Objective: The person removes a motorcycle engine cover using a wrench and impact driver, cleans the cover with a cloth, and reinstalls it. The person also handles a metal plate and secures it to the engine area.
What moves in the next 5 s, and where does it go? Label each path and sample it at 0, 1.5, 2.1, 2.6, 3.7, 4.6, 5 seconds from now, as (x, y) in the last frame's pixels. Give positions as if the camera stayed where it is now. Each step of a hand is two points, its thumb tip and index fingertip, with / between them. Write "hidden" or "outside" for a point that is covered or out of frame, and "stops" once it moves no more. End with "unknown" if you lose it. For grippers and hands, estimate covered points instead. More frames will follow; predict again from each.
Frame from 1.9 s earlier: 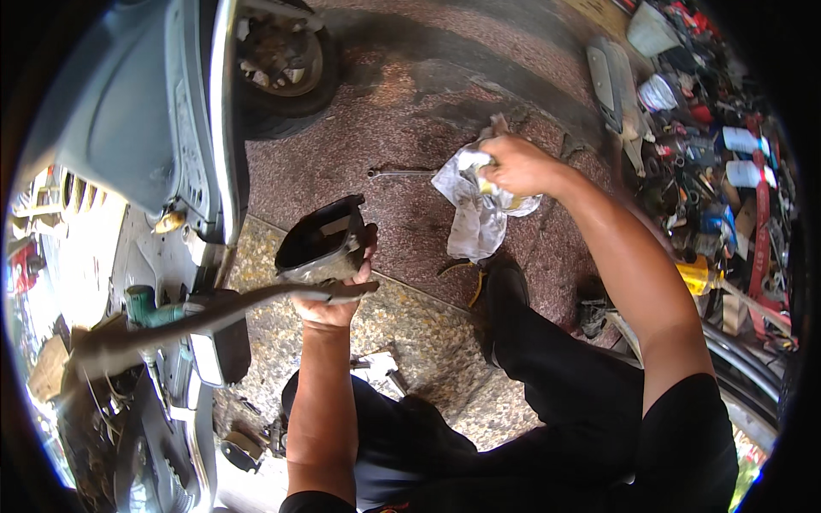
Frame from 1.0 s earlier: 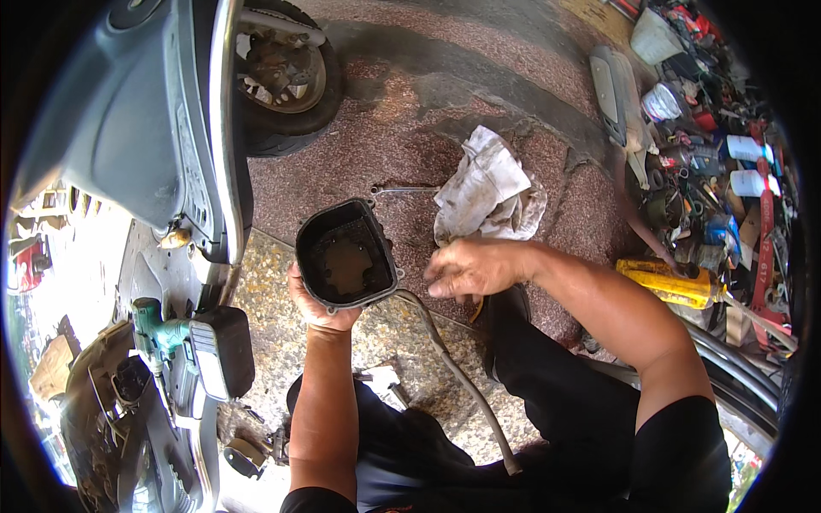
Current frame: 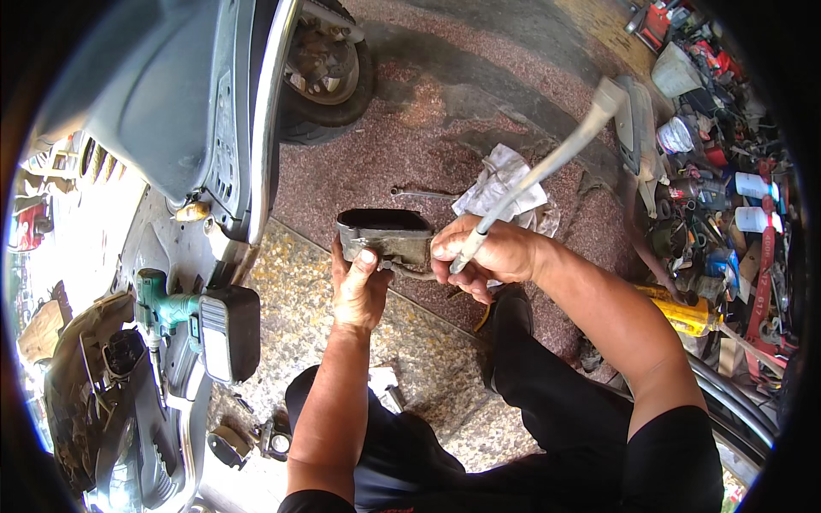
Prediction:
metal engine cover with hose: (384, 240) (398, 233) (393, 245) (366, 262) (350, 264) (269, 242) (263, 279)
stained white cloth: (504, 192) (504, 199) (494, 206) (509, 201) (459, 221) (341, 413) (391, 350)
left hand: (364, 253)/(361, 221) (337, 236)/(393, 213) (326, 246)/(387, 221) (289, 262)/(343, 220) (275, 260)/(331, 219) (218, 296)/(267, 162) (260, 319)/(229, 165)
right hand: (428, 247)/(440, 281) (501, 242)/(504, 198) (518, 225)/(506, 209) (542, 164)/(527, 157) (474, 197)/(450, 200) (269, 330)/(278, 321) (371, 268)/(360, 250)

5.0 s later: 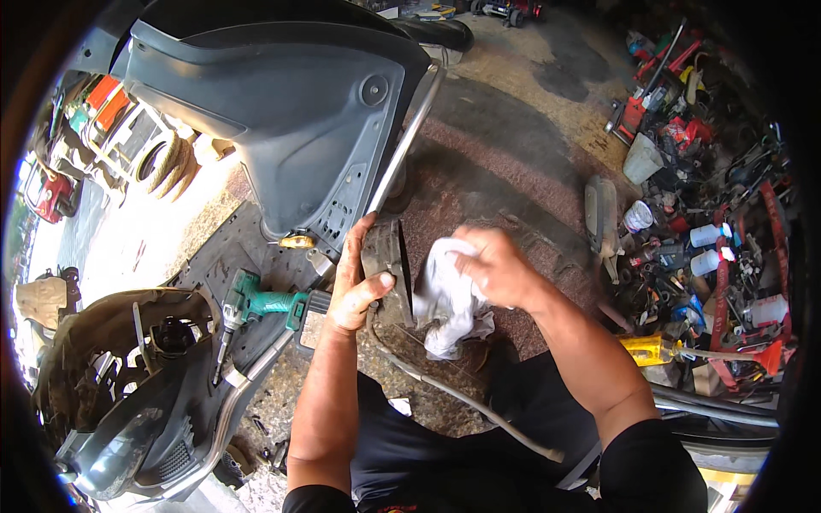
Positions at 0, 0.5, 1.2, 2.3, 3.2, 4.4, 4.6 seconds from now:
metal engine cover with hose: (387, 271) (412, 264) (414, 276) (438, 282) (441, 291) (420, 295) (423, 297)
stained white cloth: (453, 295) (448, 292) (481, 255) (467, 243) (457, 297) (412, 231) (405, 215)
left hand: (391, 282)/(372, 216) (428, 292)/(397, 218) (425, 314)/(401, 228) (446, 326)/(435, 240) (448, 316)/(439, 248) (367, 273)/(412, 258) (374, 270)/(415, 257)
right hand: (444, 267)/(438, 261) (433, 240)/(436, 234) (515, 179)/(505, 183) (478, 206)/(467, 214) (440, 234)/(447, 237) (436, 244)/(421, 221) (426, 238)/(415, 219)

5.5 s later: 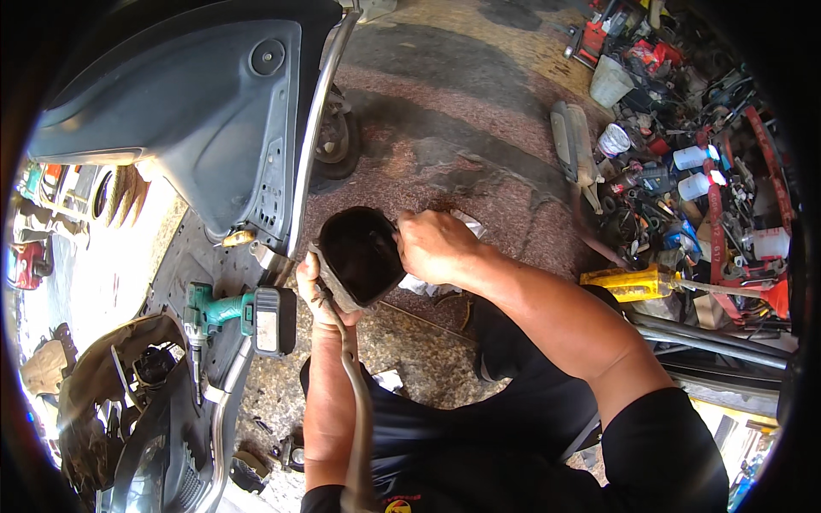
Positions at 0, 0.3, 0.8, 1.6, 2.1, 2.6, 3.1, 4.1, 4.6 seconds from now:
metal engine cover with hose: (359, 258) (353, 241) (312, 240) (183, 413) (154, 387) (174, 329) (156, 342) (153, 357) (158, 355)
stained white cloth: (426, 272) (416, 315) (446, 242) (446, 242) (446, 242) (446, 242) (446, 242) hidden hidden
left hand: (308, 256)/(343, 230) (304, 243)/(334, 213) (299, 244)/(269, 226) (181, 425)/(215, 413) (165, 405)/(188, 395) (194, 345)/(209, 321) (171, 356)/(180, 334) (169, 371)/(178, 354) (175, 372)/(186, 358)
right hand: (401, 234)/(414, 233) (396, 282)/(407, 294) (446, 224)/(440, 201) (204, 427)/(184, 346) (167, 403)/(169, 354) (166, 333)/(175, 293) (154, 341)/(159, 317) (151, 359)/(158, 342) (158, 358)/(158, 341)

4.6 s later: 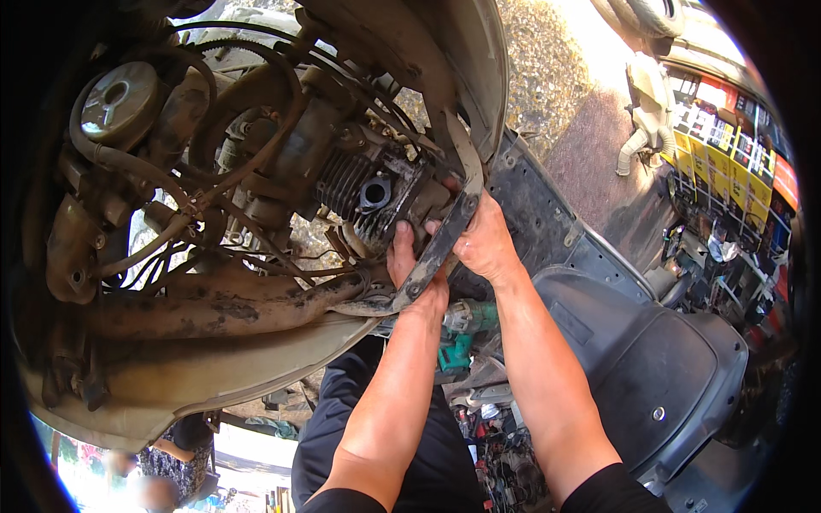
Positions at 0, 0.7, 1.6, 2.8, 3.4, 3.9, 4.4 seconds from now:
left hand: (396, 223)/(409, 212) (425, 279)/(419, 271) (510, 317)/(503, 300) (512, 315)/(508, 303) (514, 317)/(509, 305) (515, 318)/(508, 301) (519, 312)/(512, 300)
right hand: (428, 227)/(446, 180) (496, 314)/(504, 307) (501, 318)/(505, 315) (515, 319)/(508, 309) (515, 320)/(508, 310) (510, 318)/(508, 311) (515, 319)/(514, 312)

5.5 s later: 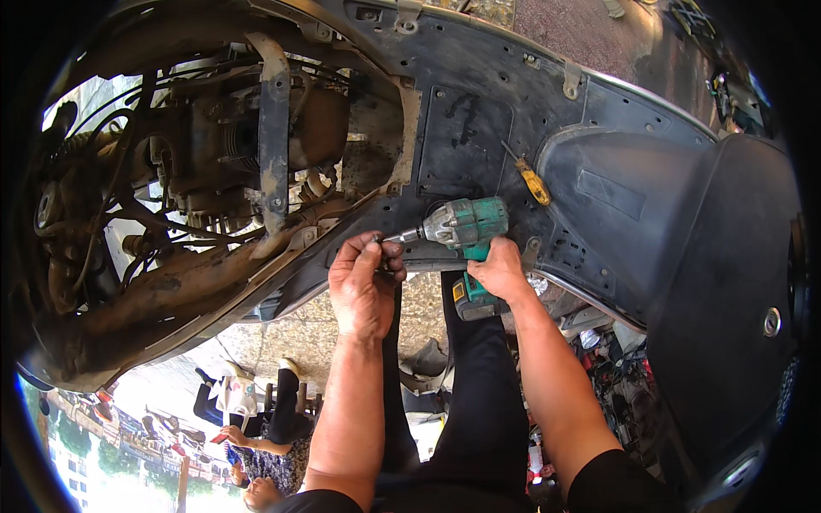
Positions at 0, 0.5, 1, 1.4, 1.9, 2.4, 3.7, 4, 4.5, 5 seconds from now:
green cordless impact driver: (472, 237) (557, 247) (555, 247) (565, 205) (522, 116) (514, 95) (489, 118) (490, 119) (487, 112) (479, 112)
small metal bolt: (378, 240) (350, 230) (379, 240) (395, 113) hidden hidden (325, 87) (323, 88) (319, 88) (316, 92)
left hand: (373, 245)/(376, 235) (339, 236)/(342, 219) (363, 239)/(369, 238) (384, 104)/(396, 112) (343, 89)/(352, 89) (341, 89)/(365, 102) (314, 166)/(348, 147) (313, 169)/(350, 150) (327, 165)/(351, 156) (322, 163)/(352, 155)
right hand: (471, 265)/(480, 247) (538, 285)/(533, 254) (543, 286)/(537, 233) (549, 236)/(535, 226) (515, 158)/(510, 153) (512, 139)/(509, 141) (478, 173)/(467, 144) (479, 173)/(469, 148) (477, 167)/(468, 141) (473, 165)/(456, 144)

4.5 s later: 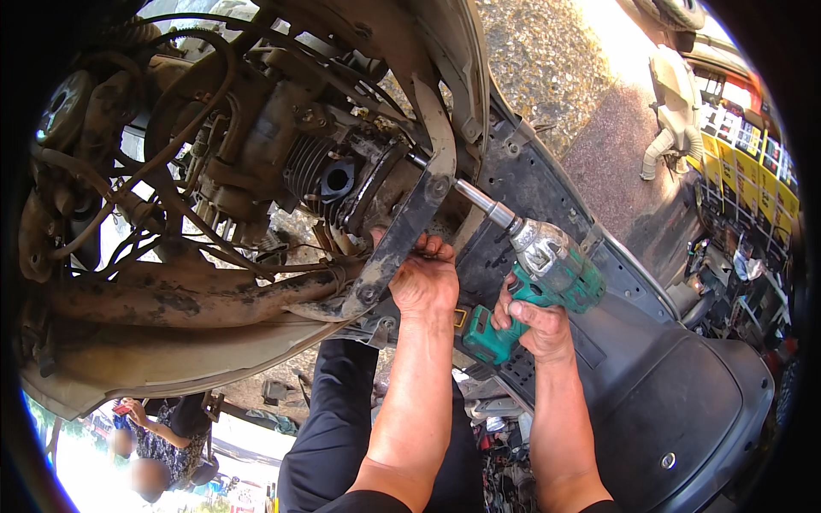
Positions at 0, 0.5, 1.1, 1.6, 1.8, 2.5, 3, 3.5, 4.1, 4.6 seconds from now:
green cordless impact driver: (546, 277) (538, 272) (531, 328) (520, 350) (520, 354) (518, 358) (513, 354) (512, 348) (510, 346) (495, 342)
small metal bolt: hidden hidden (415, 258) (420, 249) (423, 249) (435, 254) (427, 250) hidden hidden hidden
left hand: (381, 235)/(404, 235) (381, 233)/(405, 235) (406, 243)/(405, 230) (415, 242)/(409, 223) (420, 247)/(415, 225) (436, 247)/(436, 236) (422, 243)/(428, 246) (423, 232)/(428, 237) (428, 228)/(434, 232) (398, 228)/(408, 227)
right hand: (514, 308)/(510, 277) (513, 307)/(498, 274) (513, 353)/(503, 321) (498, 376)/(493, 346) (498, 379)/(491, 350) (498, 380)/(492, 351) (490, 376)/(484, 349) (488, 369)/(482, 342) (484, 366)/(477, 346) (466, 360)/(465, 333)

